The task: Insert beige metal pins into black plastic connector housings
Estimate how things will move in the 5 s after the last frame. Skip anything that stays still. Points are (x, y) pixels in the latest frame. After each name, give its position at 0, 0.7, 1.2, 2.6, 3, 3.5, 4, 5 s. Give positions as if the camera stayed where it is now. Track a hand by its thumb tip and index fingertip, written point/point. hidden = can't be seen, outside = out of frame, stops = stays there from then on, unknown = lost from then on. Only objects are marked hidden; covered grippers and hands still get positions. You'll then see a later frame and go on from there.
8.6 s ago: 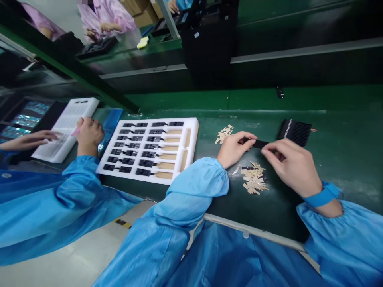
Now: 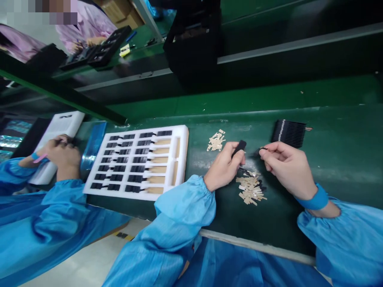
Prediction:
black plastic connector housing: (239, 149) (249, 154) (249, 154) (246, 152) (247, 152) (252, 155) stops
left hand: (244, 151)/(243, 148) (251, 164)/(255, 152) (251, 164)/(255, 152) (254, 155)/(249, 153) (250, 159)/(250, 151) (257, 163)/(253, 157) (251, 161)/(255, 153) (260, 163)/(251, 158)
right hand: (258, 151)/(262, 154) (255, 158)/(257, 159) (255, 158)/(257, 160) (262, 151)/(264, 150) (257, 155)/(257, 151) (259, 157)/(262, 159) (258, 157)/(262, 159) (258, 154)/(263, 156)

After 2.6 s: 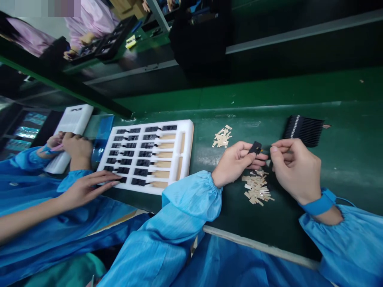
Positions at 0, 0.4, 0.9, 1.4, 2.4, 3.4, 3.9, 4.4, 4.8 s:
black plastic connector housing: (254, 150) (255, 150) (260, 153) (261, 152) (262, 154) (258, 157) (260, 159) (259, 164) (255, 160)
left hand: (263, 153)/(257, 151) (258, 157)/(258, 149) (266, 162)/(261, 156) (259, 159)/(264, 151) (269, 162)/(259, 157) (262, 158)/(256, 154) (264, 160)/(260, 156) (268, 164)/(260, 161) (256, 161)/(251, 154)
right hand: (272, 149)/(274, 148) (266, 153)/(266, 149) (268, 156)/(271, 157) (267, 155)/(271, 158) (268, 153)/(273, 155) (275, 151)/(278, 149) (274, 149)/(278, 154) (276, 152)/(262, 156) (258, 172)/(256, 151)

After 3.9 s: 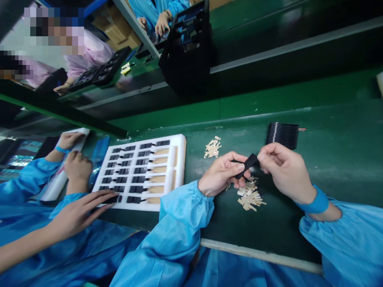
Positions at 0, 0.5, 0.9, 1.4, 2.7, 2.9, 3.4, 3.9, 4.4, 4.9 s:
black plastic connector housing: (246, 165) (244, 170) (241, 167) (264, 122) (268, 99) stops
black plastic connector housing: hidden hidden hidden hidden (238, 145) (231, 145) (233, 155) (233, 157) (235, 157) (231, 156)
small metal pin insert: hidden hidden hidden hidden (240, 177) (240, 177) (247, 165) (245, 163) (244, 161) (245, 157)
left hand: (247, 166)/(246, 163) (251, 169)/(246, 167) (242, 168)/(239, 161) (234, 146)/(235, 154) (233, 151)/(233, 147) (235, 150)/(229, 149) (244, 156)/(238, 162) (243, 160)/(237, 164) (244, 160)/(240, 163) (239, 158)/(238, 158)
right hand: (256, 155)/(261, 159) (255, 158)/(246, 162) (241, 178)/(240, 158) (272, 136)/(271, 127) (248, 166)/(249, 165) (244, 179)/(247, 176) (252, 162)/(254, 162) (251, 161)/(249, 160) (248, 163)/(248, 165) (250, 161)/(251, 163)

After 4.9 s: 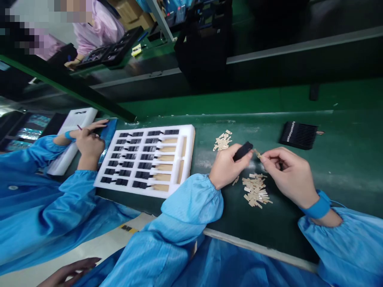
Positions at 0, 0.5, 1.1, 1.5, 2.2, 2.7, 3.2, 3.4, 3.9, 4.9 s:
black plastic connector housing: (242, 151) (249, 158) (245, 152) (247, 155) (246, 154) (234, 146) (251, 162) (243, 148) (255, 153) (255, 153)
small metal pin insert: (257, 154) (257, 163) (258, 160) (257, 159) (260, 156) (247, 143) (260, 162) (268, 153) (264, 153) (262, 154)
left hand: (251, 154)/(249, 155) (255, 164)/(248, 167) (255, 158)/(255, 154) (254, 159)/(250, 159) (255, 158)/(250, 160) (245, 147)/(241, 148) (257, 167)/(253, 159) (254, 154)/(247, 145) (257, 160)/(259, 148) (256, 160)/(259, 150)
right hand: (262, 158)/(263, 161) (261, 162)/(260, 166) (263, 162)/(262, 166) (262, 161)/(261, 161) (268, 156)/(266, 158) (261, 160)/(258, 160) (262, 158)/(265, 167) (267, 153)/(270, 157) (263, 154)/(264, 156) (263, 155)/(262, 154)

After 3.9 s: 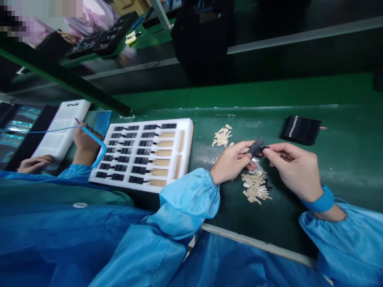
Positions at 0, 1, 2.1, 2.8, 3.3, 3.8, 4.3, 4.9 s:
black plastic connector housing: (255, 148) (255, 148) (256, 147) (252, 145) (256, 152) (260, 154) stops
small metal pin insert: (264, 148) (262, 149) (263, 148) (254, 148) (261, 152) (265, 154) hidden hidden
left hand: (257, 156)/(259, 143) (256, 156)/(259, 145) (262, 154)/(259, 148) (257, 146)/(252, 149) (259, 159)/(254, 152) (272, 166)/(255, 158) (280, 168)/(258, 159) (262, 162)/(260, 157)
right hand: (264, 150)/(265, 151) (264, 150)/(263, 150) (263, 152)/(262, 151) (275, 150)/(272, 138) (266, 154)/(265, 152) (268, 157)/(270, 159) stops

